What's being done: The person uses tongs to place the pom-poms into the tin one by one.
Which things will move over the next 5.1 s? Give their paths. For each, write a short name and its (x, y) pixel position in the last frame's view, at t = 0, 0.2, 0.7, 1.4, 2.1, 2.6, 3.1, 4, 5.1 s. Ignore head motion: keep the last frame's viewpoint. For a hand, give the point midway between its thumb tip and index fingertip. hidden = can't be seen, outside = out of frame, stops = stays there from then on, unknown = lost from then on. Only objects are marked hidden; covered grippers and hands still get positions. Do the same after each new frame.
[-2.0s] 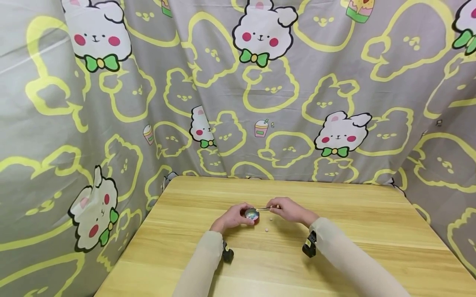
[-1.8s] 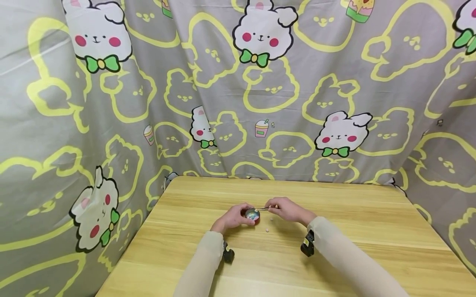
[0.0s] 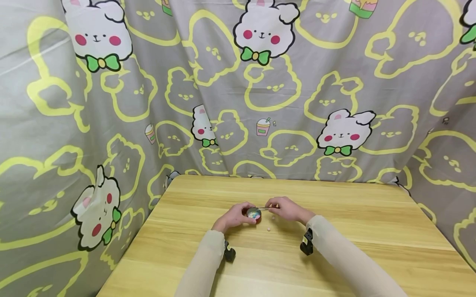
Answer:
metal tongs: (267, 207) (269, 206) (279, 206) (283, 213) (283, 215) (283, 216) (283, 216) (284, 214) (277, 210)
right hand: (267, 210) (268, 209) (278, 209) (283, 215) (284, 218) (284, 219) (285, 219) (286, 216) (278, 212)

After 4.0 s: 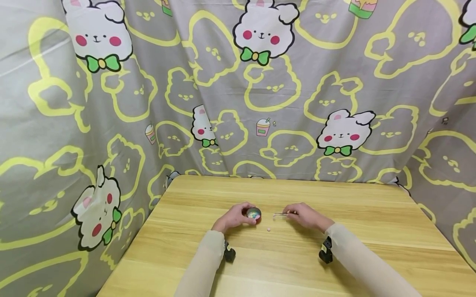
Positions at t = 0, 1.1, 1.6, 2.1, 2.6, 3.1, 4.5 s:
metal tongs: (284, 214) (277, 210) (271, 209) (267, 211) (266, 211) (267, 210) (279, 225)
pale pom-pom: (274, 214) (267, 211) (261, 210) (257, 212) (256, 213) hidden hidden
right hand: (286, 216) (278, 212) (272, 211) (268, 213) (266, 213) (268, 212) (280, 228)

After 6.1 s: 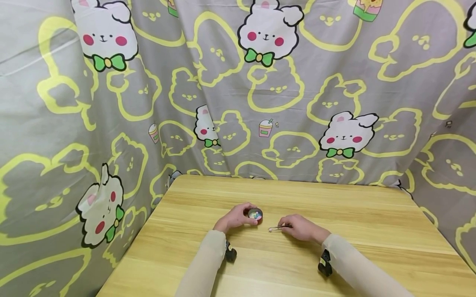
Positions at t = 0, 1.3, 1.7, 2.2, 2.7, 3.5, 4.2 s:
metal tongs: (280, 228) (283, 223) (286, 219) (282, 212) (273, 208) (269, 210) (269, 211)
pale pink pom-pom: (270, 229) (274, 225) (276, 220) (272, 212) (263, 210) (260, 212) hidden
right hand: (281, 230) (285, 226) (286, 221) (282, 214) (274, 211) (270, 213) (270, 214)

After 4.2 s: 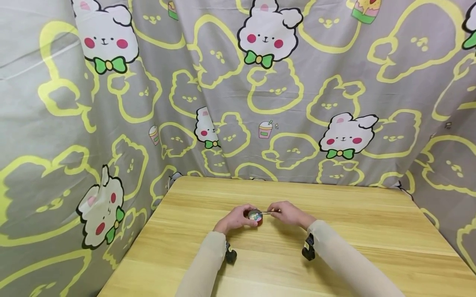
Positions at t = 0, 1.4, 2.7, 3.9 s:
metal tongs: (269, 212) (294, 211) (296, 218) (295, 218)
right hand: (269, 215) (292, 214) (298, 221) (299, 220)

